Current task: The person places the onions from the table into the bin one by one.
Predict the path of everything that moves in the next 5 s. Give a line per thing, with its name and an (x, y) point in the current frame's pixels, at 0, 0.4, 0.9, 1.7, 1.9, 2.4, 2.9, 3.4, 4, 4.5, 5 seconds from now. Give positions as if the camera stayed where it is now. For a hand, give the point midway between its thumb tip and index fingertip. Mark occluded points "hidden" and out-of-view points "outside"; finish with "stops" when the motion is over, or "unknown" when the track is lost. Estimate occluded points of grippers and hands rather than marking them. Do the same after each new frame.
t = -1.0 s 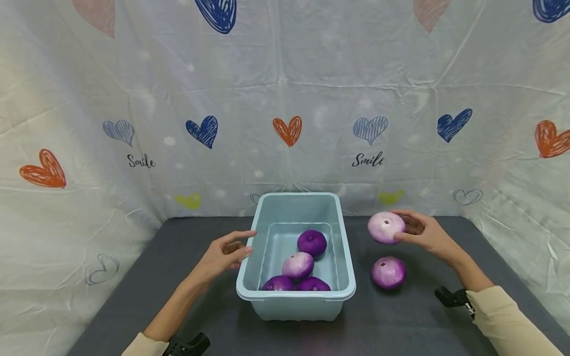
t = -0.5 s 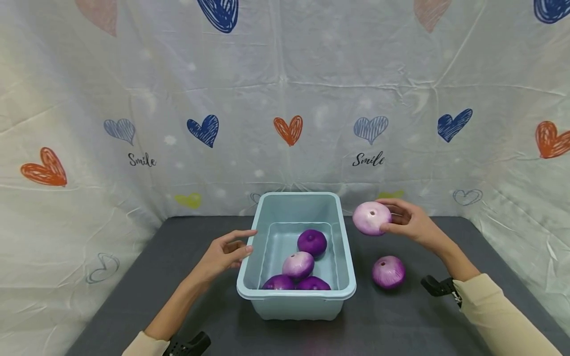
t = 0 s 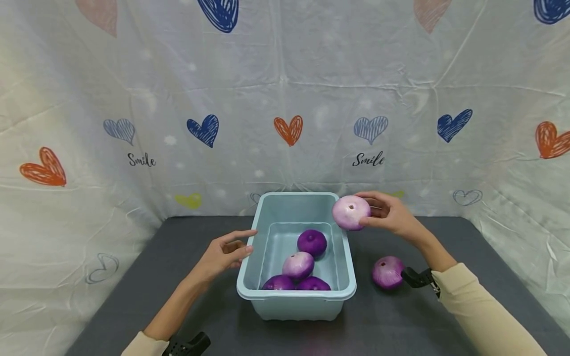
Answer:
pale purple onion: (351, 213) (333, 212) (325, 225) (321, 261) stops
purple onion: (388, 272) (388, 272) (388, 272) (388, 272) (388, 272) (388, 272) (390, 275) (391, 271) (389, 247) (377, 230) (367, 220)
right hand: (339, 209) (321, 208) (315, 213) (341, 222) (354, 230) (371, 256) (369, 268) (372, 264) (371, 242) (361, 226) (352, 216)

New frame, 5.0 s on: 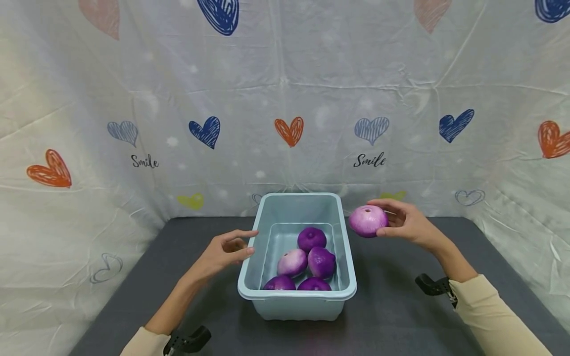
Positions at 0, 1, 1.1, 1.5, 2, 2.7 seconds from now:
purple onion: (368, 221) (336, 204) (335, 201) (331, 196) (319, 232) (319, 232)
left hand: (239, 240) (240, 241) (239, 241) (240, 240) (240, 241) (209, 234)
right hand: (352, 216) (321, 202) (319, 199) (315, 194) (325, 191) (359, 225)

